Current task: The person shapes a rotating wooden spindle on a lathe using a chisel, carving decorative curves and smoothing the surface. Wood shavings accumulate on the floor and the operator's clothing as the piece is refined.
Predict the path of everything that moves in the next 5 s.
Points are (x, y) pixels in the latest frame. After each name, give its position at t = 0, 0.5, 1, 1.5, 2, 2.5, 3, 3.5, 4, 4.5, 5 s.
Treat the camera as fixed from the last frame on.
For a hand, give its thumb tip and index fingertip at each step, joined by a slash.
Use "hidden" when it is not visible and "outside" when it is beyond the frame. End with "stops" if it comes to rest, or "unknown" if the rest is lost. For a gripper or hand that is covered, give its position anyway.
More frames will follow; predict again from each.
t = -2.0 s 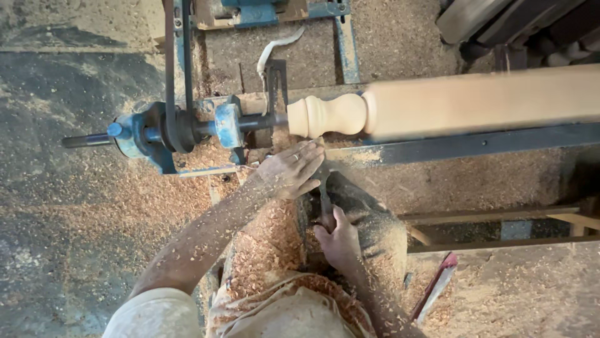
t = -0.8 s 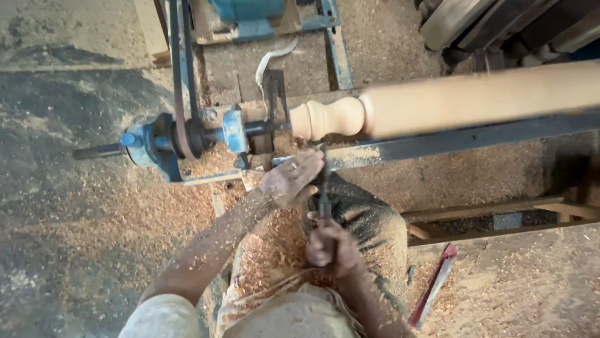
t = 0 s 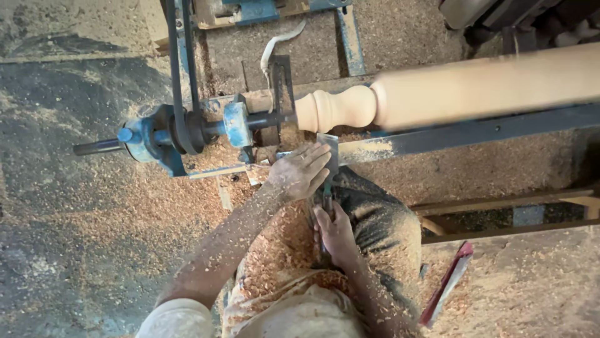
wide flat chisel with wooden handle: (327, 192) (316, 195) (301, 197) (292, 197) (313, 196) (331, 194) (345, 190) (356, 190) (379, 203) (355, 195) (351, 190)
left hand: (325, 171)/(327, 153) (325, 168)/(326, 152) (321, 165)/(321, 154) (316, 160)/(318, 151) (321, 159)/(322, 152) (324, 165)/(326, 151) (326, 169)/(330, 154) (325, 150)/(327, 136) (320, 122)/(307, 104) (314, 188)/(332, 167) (311, 180)/(326, 162)
right hand: (317, 208)/(317, 212) (302, 208)/(302, 211) (277, 208)/(284, 206) (269, 200)/(278, 195) (294, 215)/(300, 213) (319, 221)/(323, 214) (339, 220)/(341, 210) (359, 216)/(362, 208) (385, 224)/(397, 215) (359, 215)/(362, 195) (350, 206)/(354, 184)

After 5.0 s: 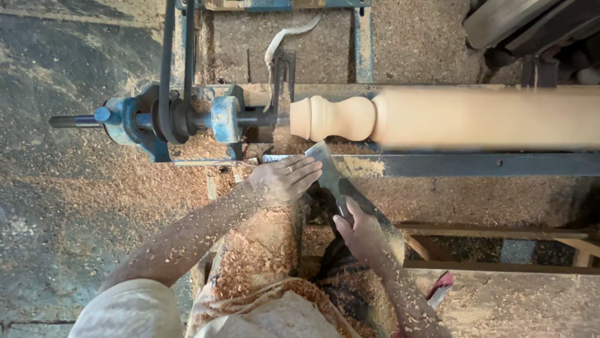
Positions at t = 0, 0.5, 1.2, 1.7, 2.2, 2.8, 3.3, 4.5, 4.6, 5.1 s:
wide flat chisel with wooden handle: (340, 200) (338, 200) (311, 199) (420, 246) outside (458, 330) stops
narrow skew chisel: (399, 300) (399, 300) (399, 300) (399, 300) (399, 300) (399, 300) (422, 297) (338, 188) (338, 188) (350, 186)
left hand: (300, 185)/(317, 169) (301, 186)/(315, 167) (307, 177)/(309, 163) (323, 133)/(318, 95) (310, 146)/(303, 110) (360, 226)/(370, 200) (307, 209)/(314, 193) (313, 186)/(341, 163) (312, 187)/(340, 163) (316, 188)/(341, 169)
right hand: (336, 217)/(345, 195) (335, 220)/(345, 200) (300, 219)/(320, 201) (395, 270)/(400, 264) outside (375, 323)/(374, 314) (401, 303)/(399, 299) (339, 212)/(342, 190) (338, 211)/(341, 189) (358, 204)/(352, 196)

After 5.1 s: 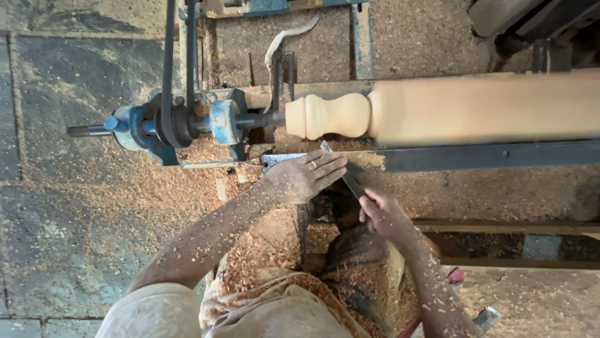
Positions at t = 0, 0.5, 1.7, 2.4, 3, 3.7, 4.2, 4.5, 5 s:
narrow skew chisel: (352, 183) (350, 176) (332, 186) (363, 198) (438, 327) (446, 322) stops
long dark round-nose chisel: (400, 290) (400, 290) (400, 290) (400, 290) (400, 290) (384, 266) (342, 203) (345, 195) (343, 195)
left hand: (317, 187)/(342, 167) (320, 184)/(337, 160) (327, 181)/(333, 158) (325, 167)/(331, 147) (315, 150)/(303, 112) (413, 315)/(417, 308) (346, 226)/(334, 232) (327, 186)/(348, 168) (329, 183)/(344, 165)
right hand: (361, 201)/(357, 194) (360, 192)/(358, 178) (334, 202)/(341, 186) (358, 223)/(357, 216) (405, 337)/outside outside/(423, 335) (346, 249)/(348, 240) (354, 234)/(347, 231) (352, 234)/(353, 213)

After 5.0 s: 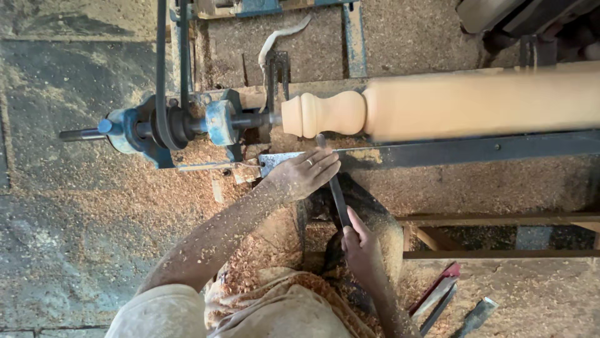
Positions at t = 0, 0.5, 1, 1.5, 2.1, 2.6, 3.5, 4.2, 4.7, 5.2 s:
long dark round-nose chisel: (337, 192) (335, 189) (332, 190) (332, 188) (330, 188) (325, 186) (335, 185) (342, 188) stops
left hand: (322, 179)/(337, 161) (318, 180)/(335, 160) (320, 172)/(335, 156) (316, 170)/(334, 154) (315, 168)/(335, 154) (313, 166)/(335, 154) (315, 169)/(338, 155) (331, 171)/(350, 157) (331, 173)/(357, 158) (336, 172)/(355, 154)
right hand: (346, 229)/(347, 208) (342, 227)/(344, 206) (339, 223)/(341, 203) (336, 222)/(338, 202) (329, 222)/(333, 203) (321, 221)/(324, 203) (342, 222)/(345, 202) (341, 226)/(346, 205) (338, 225)/(343, 206) (347, 227)/(352, 205)

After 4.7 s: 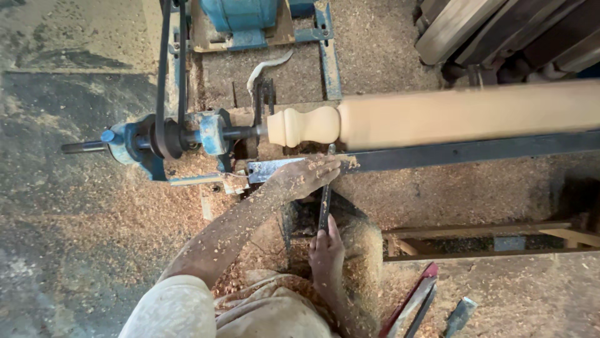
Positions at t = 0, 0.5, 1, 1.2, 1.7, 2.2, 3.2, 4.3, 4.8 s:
right hand: (322, 232)/(327, 215) (331, 233)/(335, 213) (324, 231)/(327, 212) (319, 230)/(324, 212) (325, 231)/(329, 213) (340, 230)/(341, 210) (336, 232)/(340, 212) (325, 231)/(328, 212) (339, 227)/(342, 206)

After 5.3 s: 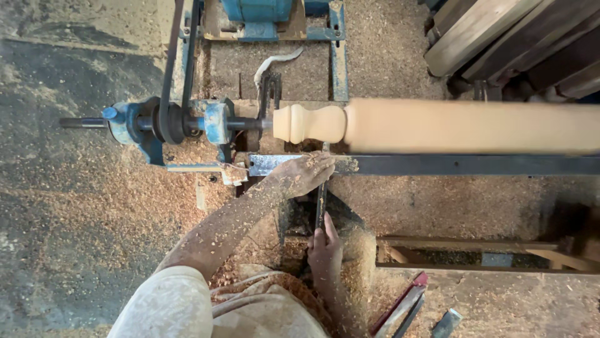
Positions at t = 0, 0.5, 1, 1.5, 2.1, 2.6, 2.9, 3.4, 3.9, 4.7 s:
long dark round-nose chisel: (322, 199) (328, 198) (330, 196) (333, 195) (336, 192) (340, 189) (334, 195) (292, 203) stops
left hand: (319, 178)/(331, 164) (316, 179)/(332, 164) (314, 177)/(330, 162) (314, 178)/(328, 160) (316, 178)/(328, 159) (325, 182)/(328, 158) (312, 179)/(323, 164) (282, 180)/(300, 167) stops
right hand: (317, 230)/(322, 212) (332, 230)/(336, 211) (337, 226)/(339, 206) (342, 223)/(344, 203) (348, 219)/(347, 200) (358, 215)/(355, 194) (347, 225)/(348, 208) (290, 235)/(298, 216) (297, 237)/(304, 218) (295, 233)/(302, 213)

